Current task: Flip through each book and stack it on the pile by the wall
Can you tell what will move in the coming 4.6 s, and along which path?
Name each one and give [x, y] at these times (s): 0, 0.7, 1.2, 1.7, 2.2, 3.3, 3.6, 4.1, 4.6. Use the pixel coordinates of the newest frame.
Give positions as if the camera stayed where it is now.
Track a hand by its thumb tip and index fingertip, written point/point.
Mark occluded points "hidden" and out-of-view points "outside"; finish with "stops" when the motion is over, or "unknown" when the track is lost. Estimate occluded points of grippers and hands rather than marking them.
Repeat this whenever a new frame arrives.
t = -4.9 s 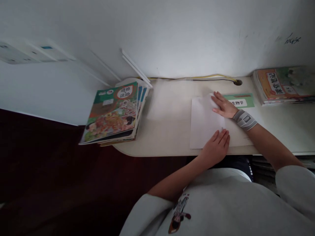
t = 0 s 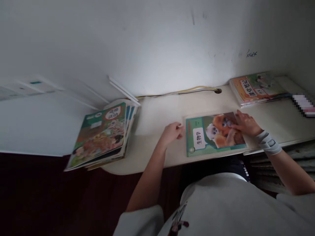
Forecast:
left hand: [185, 128]/[184, 129] [185, 117]/[186, 118] [194, 118]/[192, 109] [224, 141]/[215, 124] [218, 140]/[217, 127] [186, 120]/[185, 119] [183, 117]/[180, 112] [186, 119]/[186, 118] [183, 116]/[182, 121]
right hand: [231, 124]/[236, 111] [231, 110]/[231, 111] [230, 108]/[229, 108] [231, 108]/[229, 107] [200, 154]/[195, 134] [229, 112]/[229, 109] [231, 108]/[233, 100] [233, 111]/[231, 107] [235, 108]/[234, 106]

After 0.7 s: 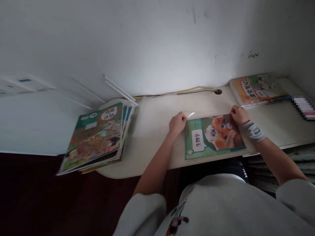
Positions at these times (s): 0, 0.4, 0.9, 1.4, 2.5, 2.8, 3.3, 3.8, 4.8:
left hand: [185, 118]/[186, 120] [194, 120]/[192, 111] [225, 144]/[215, 126] [219, 143]/[217, 130] [186, 122]/[185, 121] [183, 119]/[180, 113] [186, 122]/[186, 120] [184, 118]/[182, 123] [220, 107]/[215, 113]
right hand: [232, 112]/[231, 112] [230, 110]/[229, 110] [232, 110]/[229, 109] [200, 158]/[195, 136] [229, 114]/[230, 111] [231, 110]/[234, 102] [234, 114]/[232, 109] [236, 111]/[236, 109] [238, 127]/[243, 132]

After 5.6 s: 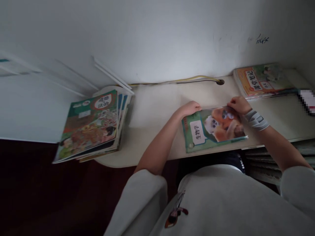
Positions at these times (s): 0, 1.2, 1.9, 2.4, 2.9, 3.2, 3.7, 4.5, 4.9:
green biology textbook with monkeys on the cover: [214, 128] [216, 128] [215, 131] [230, 144] [244, 120] [274, 99] [281, 71] [259, 77] [260, 74]
left hand: [201, 109]/[197, 113] [204, 118]/[196, 109] [210, 113]/[209, 112] [219, 123]/[218, 124] [225, 96]/[229, 104] [254, 84]/[254, 94] unknown
right hand: [229, 104]/[230, 105] [222, 117]/[224, 103] [215, 167]/[210, 159] [228, 166]/[224, 163] [252, 128]/[247, 132] [276, 106]/[260, 102] [274, 85]/[271, 93] [260, 78]/[265, 70] [262, 71]/[266, 63]

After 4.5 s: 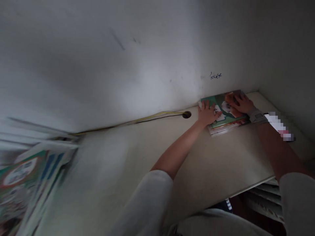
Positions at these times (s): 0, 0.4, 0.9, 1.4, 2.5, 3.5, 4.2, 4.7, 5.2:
green biology textbook with monkeys on the cover: [225, 109] [221, 113] [219, 123] stops
green illustrated ethics textbook: [17, 193] [17, 193] [17, 193] [17, 193] [17, 193] [17, 193] [6, 206] [130, 155] [151, 170]
clear plastic book cover: hidden hidden [152, 151] [155, 163] [153, 174] [168, 170] [170, 168] stops
left hand: [221, 111]/[214, 103] [211, 116]/[206, 104] [131, 173]/[117, 165] [143, 201]/[139, 180] outside [165, 202]/[160, 181] outside outside outside/[94, 228]
right hand: [231, 104]/[236, 95] [229, 102]/[231, 92] [194, 158]/[192, 148] [195, 157]/[194, 147] [177, 203]/[168, 185] [181, 188]/[181, 170] [183, 188]/[182, 174] stops

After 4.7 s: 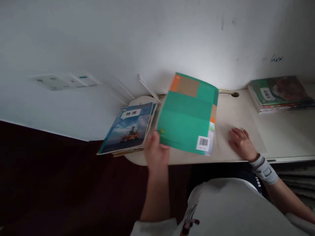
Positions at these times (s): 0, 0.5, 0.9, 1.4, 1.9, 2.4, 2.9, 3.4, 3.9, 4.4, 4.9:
green illustrated ethics textbook: [188, 114] [195, 132] [199, 132] [198, 133] [196, 133] [197, 131] [205, 130] [207, 129] [207, 129] [210, 131] [207, 132]
left hand: [155, 131]/[157, 138] [173, 147]/[176, 144] [193, 153]/[189, 140] [192, 159]/[192, 144] [190, 158]/[190, 147] [183, 144]/[190, 143] [232, 145]/[237, 134] [229, 145]/[234, 138] [234, 143]/[238, 138] [241, 149]/[246, 143] [231, 145]/[235, 138]
right hand: [231, 140]/[228, 132] [230, 140]/[228, 134] [227, 142]/[225, 132] [213, 151]/[212, 135] unknown

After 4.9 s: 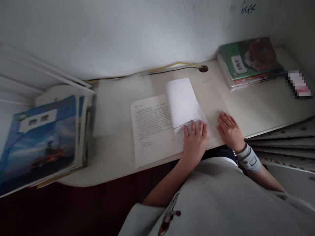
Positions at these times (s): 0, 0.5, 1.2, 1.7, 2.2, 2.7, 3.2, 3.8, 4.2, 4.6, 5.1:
green illustrated ethics textbook: [171, 126] [174, 124] [175, 127] [177, 124] [180, 125] [178, 126] [177, 125] [180, 125] [181, 124] [185, 120] [184, 121]
clear plastic book cover: [184, 120] [184, 120] [184, 120] [184, 120] [185, 121] [185, 121] [182, 125] [179, 126] [180, 125] [176, 125] [180, 124]
left hand: [203, 134]/[207, 126] [212, 131]/[214, 123] [206, 116]/[206, 107] [209, 95]/[212, 80] [209, 85]/[211, 84] [201, 92]/[200, 89] [139, 119]/[136, 110] [133, 131]/[119, 121] [136, 131]/[124, 120] [143, 131]/[140, 124] [210, 144]/[218, 140]
right hand: [219, 126]/[216, 117] [220, 125]/[217, 116] [218, 128]/[216, 119] [218, 128]/[216, 119] [218, 128]/[216, 119] [217, 129]/[216, 120] [197, 125]/[192, 116] [182, 128]/[176, 115] [183, 127]/[178, 114] [193, 122]/[187, 108] [230, 132]/[232, 115]

